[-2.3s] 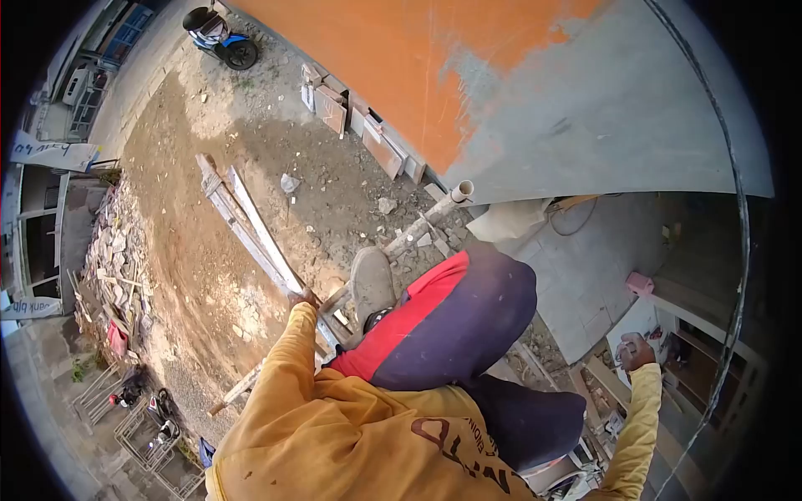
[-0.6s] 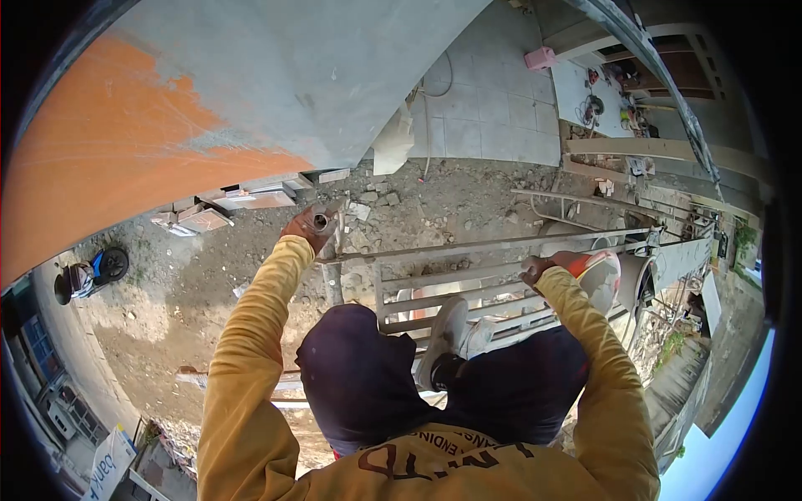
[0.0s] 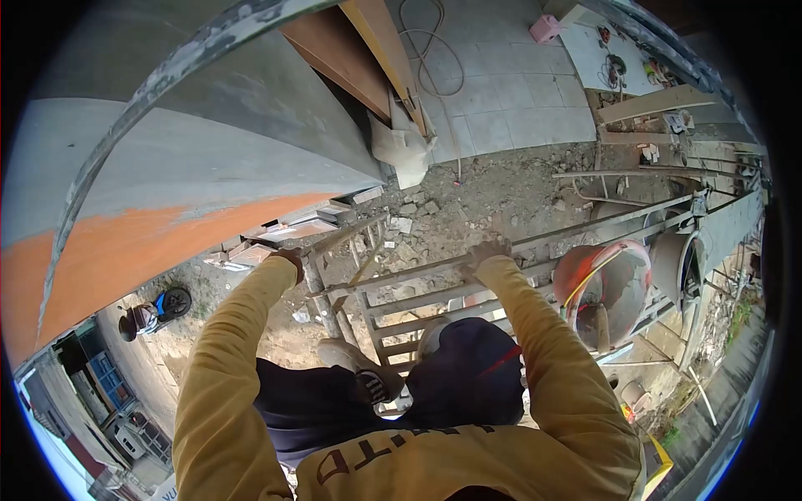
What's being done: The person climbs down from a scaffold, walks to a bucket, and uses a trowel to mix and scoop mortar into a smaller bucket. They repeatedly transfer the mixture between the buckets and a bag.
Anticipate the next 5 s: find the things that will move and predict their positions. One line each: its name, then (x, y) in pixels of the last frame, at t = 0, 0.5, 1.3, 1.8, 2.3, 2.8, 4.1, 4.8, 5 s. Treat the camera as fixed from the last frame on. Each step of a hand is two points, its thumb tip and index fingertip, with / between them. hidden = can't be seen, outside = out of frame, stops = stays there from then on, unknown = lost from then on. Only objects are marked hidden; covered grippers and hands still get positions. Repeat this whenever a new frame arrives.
left hand: (301, 269)/(298, 252) (299, 270)/(290, 255) (301, 270)/(294, 254) (381, 229)/(381, 208) (384, 227)/(387, 206) (363, 230)/(369, 208) (291, 272)/(295, 242) (300, 269)/(303, 245) (301, 271)/(313, 248)
right hand: (462, 269)/(475, 250) (462, 271)/(477, 254) (462, 275)/(478, 261) (459, 272)/(470, 254) (475, 274)/(485, 264) (435, 296)/(449, 302) (339, 342)/(364, 336) (340, 341)/(347, 342) (342, 336)/(351, 336)

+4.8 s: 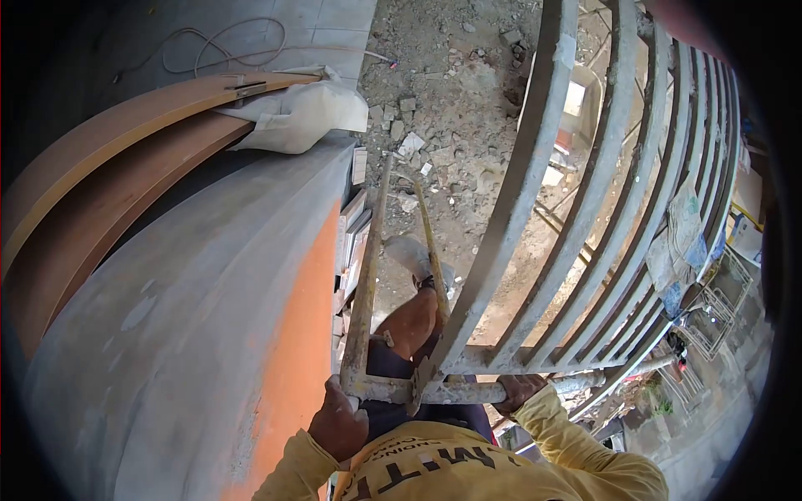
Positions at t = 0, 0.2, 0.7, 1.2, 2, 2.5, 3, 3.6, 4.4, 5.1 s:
left hand: (360, 413)/(332, 380) (365, 411)/(342, 376) (404, 432)/(387, 388) (408, 462)/(406, 447) (360, 477)/(373, 473) unknown
right hand: (496, 392)/(504, 383) (492, 390)/(502, 377) (509, 399)/(520, 384) (490, 397)/(502, 384) (480, 391)/(510, 376) unknown

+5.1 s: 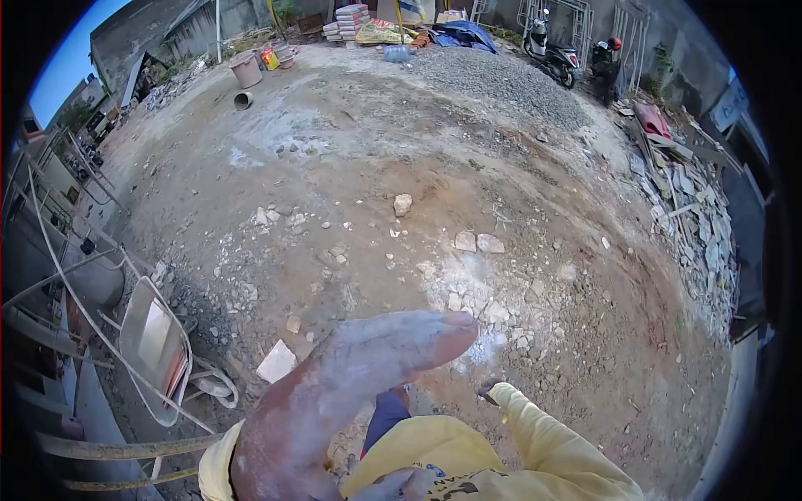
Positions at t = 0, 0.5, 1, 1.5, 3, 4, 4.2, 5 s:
left hand: (432, 475)/(420, 324) (325, 79)/(341, 63) (274, 220)/(269, 225) (286, 176)/(285, 183) (294, 71)/(293, 76) (303, 63)/(302, 64) (304, 50)/(303, 53) (296, 44)/(296, 46)
right hand: (478, 391)/(482, 395) (450, 320)/(452, 328) (389, 218)/(392, 224) (344, 126)/(347, 129) (346, 70)/(347, 72) (331, 35)/(332, 37) (336, 40)/(336, 41) (312, 31)/(313, 32)

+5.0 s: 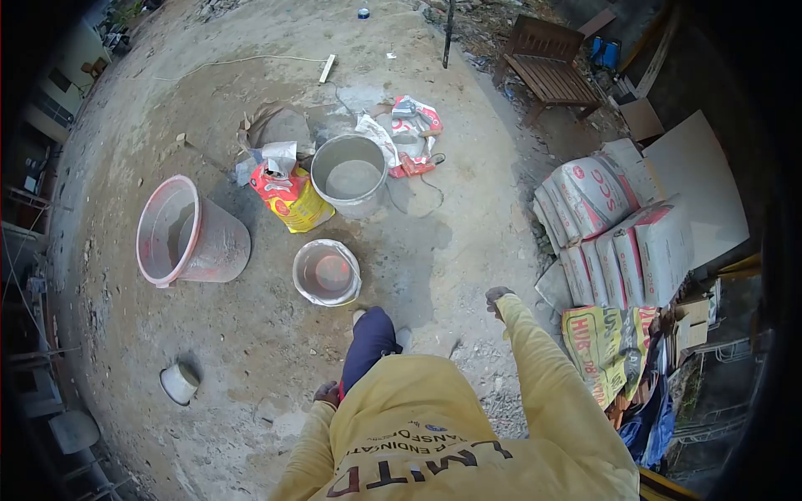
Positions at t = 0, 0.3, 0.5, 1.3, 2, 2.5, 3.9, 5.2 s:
steel trowel with wooden handle: hidden (413, 139) (413, 139) (413, 139) (397, 135) (410, 115) (355, 188) (358, 169)
left hand: (335, 384)/(336, 380) (353, 318)/(353, 323) (370, 286)/(362, 294) (418, 216)/(389, 223) (427, 213)/(403, 214) (414, 225)/(400, 236) (409, 240)/(401, 248) (410, 233)/(404, 244)
right hand: (486, 295)/(485, 295) (468, 225)/(472, 223) (482, 246)/(487, 245) (444, 142)/(450, 132) (412, 143)/(417, 138) (424, 133)/(431, 131) (364, 199)/(373, 196) (369, 181)/(371, 170)

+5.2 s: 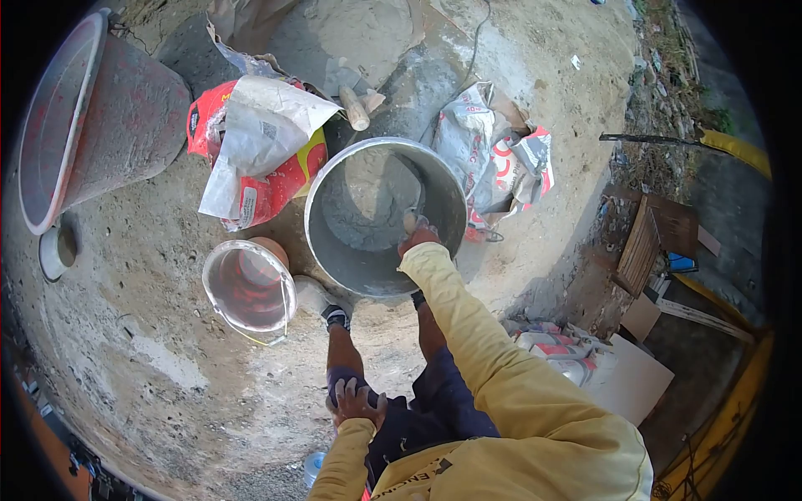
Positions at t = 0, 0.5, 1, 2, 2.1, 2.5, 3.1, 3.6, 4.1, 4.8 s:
steel trowel with wooden handle: (406, 195) (409, 202) (395, 209) (365, 203) (365, 202) (369, 196) (359, 260) (248, 305) (247, 323) (408, 219)
left hand: (383, 399)/(366, 390) (379, 402)/(364, 393) (377, 402)/(364, 394) (377, 403)/(364, 396) (377, 404)/(363, 395) (381, 404)/(364, 395) (378, 406)/(360, 396) (367, 412)/(355, 403) (370, 413)/(359, 404) (387, 404)/(371, 394)
right hand: (401, 241)/(419, 220) (398, 232)/(406, 218) (401, 243)/(406, 236) (381, 240)/(393, 227) (386, 242)/(399, 224) (397, 249)/(406, 228) (407, 323)/(418, 289) (275, 329)/(282, 328) (301, 355)/(303, 354) (415, 264)/(433, 248)

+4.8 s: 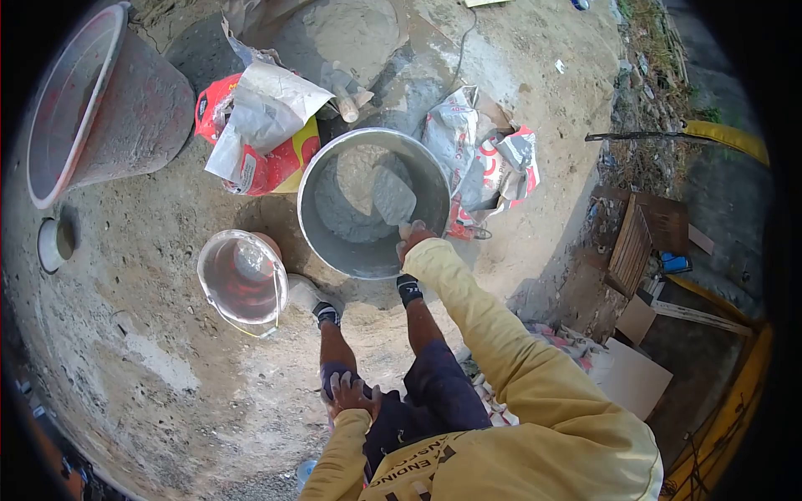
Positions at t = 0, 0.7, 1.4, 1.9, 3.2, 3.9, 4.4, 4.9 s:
steel trowel with wooden handle: (395, 203) (358, 184) (377, 191) (256, 288) (384, 191) (359, 184) (377, 201) (267, 274)
right hand: (402, 246)/(419, 232) (351, 222)/(362, 217) (392, 249)/(403, 236) (290, 332)/(298, 301) (374, 228)/(386, 215) (354, 221)/(360, 210) (379, 261)/(384, 241) (288, 323)/(295, 297)

